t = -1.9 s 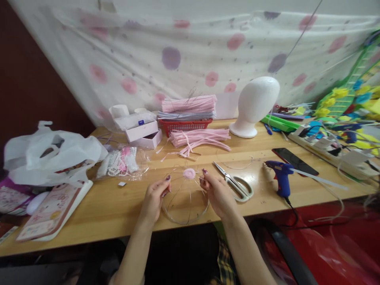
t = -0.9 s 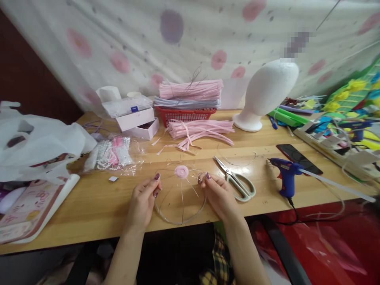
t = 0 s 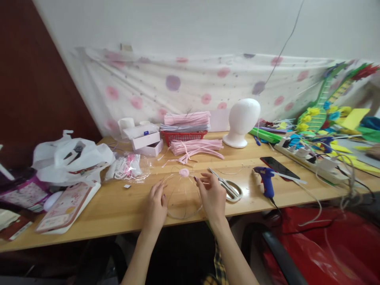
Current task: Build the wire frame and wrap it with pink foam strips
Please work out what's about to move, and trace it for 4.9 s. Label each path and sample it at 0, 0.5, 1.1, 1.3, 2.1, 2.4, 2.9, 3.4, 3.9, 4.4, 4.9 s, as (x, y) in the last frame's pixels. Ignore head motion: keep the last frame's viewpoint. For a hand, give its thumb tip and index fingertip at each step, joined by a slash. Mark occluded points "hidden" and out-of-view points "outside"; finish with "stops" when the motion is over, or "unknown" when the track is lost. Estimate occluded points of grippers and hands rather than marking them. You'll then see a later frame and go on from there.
right hand: (197, 178)/(199, 178) (199, 177)/(200, 174) (201, 184)/(199, 182) (205, 187)/(199, 187) (205, 189)/(199, 185) (204, 191)/(200, 187) (208, 188)/(206, 190) (206, 187)/(203, 183) (208, 192)/(207, 194) (208, 191)/(203, 196) (208, 189)/(204, 194)

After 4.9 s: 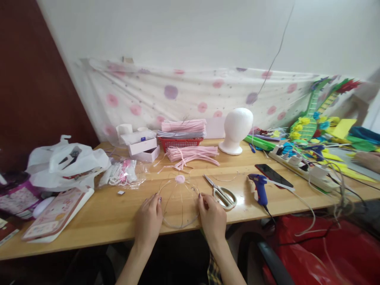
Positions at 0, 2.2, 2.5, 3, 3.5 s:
wire dome frame with pink spiral top: (179, 203) (244, 112) stops
right hand: (202, 195)/(199, 201) (253, 120)/(257, 117) (251, 123)/(255, 121) (251, 119)/(253, 116) (250, 116)/(251, 114)

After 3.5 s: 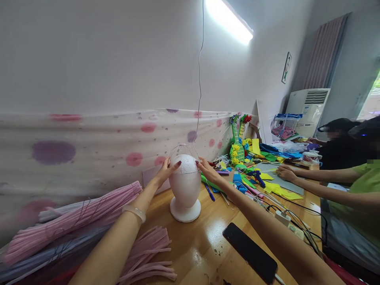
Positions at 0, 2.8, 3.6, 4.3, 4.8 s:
wire dome frame with pink spiral top: (183, 160) (186, 156) (102, 209) hidden hidden
right hand: (194, 165)/(194, 160) (196, 155)/(195, 156) (123, 176)/(132, 179) unknown

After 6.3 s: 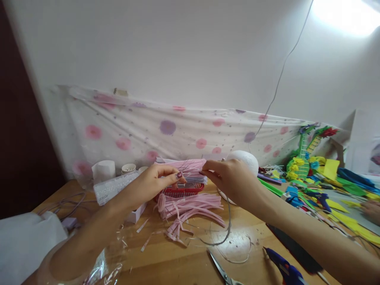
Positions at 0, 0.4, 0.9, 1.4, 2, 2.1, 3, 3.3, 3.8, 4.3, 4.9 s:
wire dome frame with pink spiral top: (193, 210) (191, 214) (187, 208) (179, 206) (178, 191) (179, 192) (179, 207) (179, 197) (177, 199) (179, 203) (184, 203)
left hand: (183, 176)/(182, 187) (180, 178)/(173, 192) (176, 163)/(169, 184) (169, 154)/(162, 174) (158, 156)/(158, 163) (159, 159)/(159, 164) (173, 180)/(171, 184) (172, 182)/(172, 185) (175, 175)/(178, 186) (181, 180)/(176, 190) (173, 177)/(173, 189)
right hand: (207, 171)/(206, 177) (210, 178)/(205, 183) (206, 173)/(204, 181) (197, 175)/(195, 180) (193, 169)/(197, 173) (195, 168)/(198, 173) (191, 186)/(193, 183) (185, 168)/(191, 180) (182, 172)/(190, 185) (182, 175)/(193, 189) (191, 167)/(204, 180)

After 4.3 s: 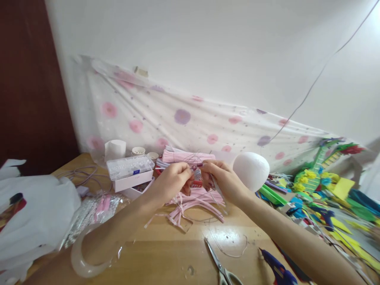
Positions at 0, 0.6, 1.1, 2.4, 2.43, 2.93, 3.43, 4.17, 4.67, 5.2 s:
wire dome frame with pink spiral top: (193, 192) (199, 193) (199, 199) (208, 194) (208, 194) (199, 200) (211, 185) (188, 166) (182, 176) (178, 184)
left hand: (196, 170)/(190, 179) (192, 166)/(190, 177) (190, 157)/(187, 168) (185, 164)/(182, 170) (186, 164)/(183, 170) (193, 181)/(192, 187) (169, 165)/(172, 165) (157, 156)/(162, 154) (148, 155)/(154, 156) (156, 164)/(159, 165)
right hand: (200, 166)/(209, 181) (210, 159)/(222, 174) (211, 166)/(222, 174) (220, 160)/(232, 169) (220, 161)/(232, 170) (211, 169)/(216, 188) (223, 154)/(237, 161) (214, 156)/(204, 153) (204, 163)/(195, 162) (204, 172)/(197, 173)

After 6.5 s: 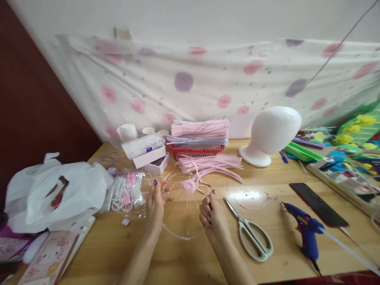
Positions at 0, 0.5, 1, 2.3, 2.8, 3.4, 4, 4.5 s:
wire dome frame with pink spiral top: (185, 206) (188, 210) (185, 213) (189, 231) (187, 221) (184, 222) (187, 221) (187, 221)
single pink foam strip: hidden hidden hidden hidden hidden (213, 158) (188, 189) (190, 199)
right hand: (207, 189)/(208, 203) (211, 192)/(207, 209) (210, 201)/(202, 216) unknown

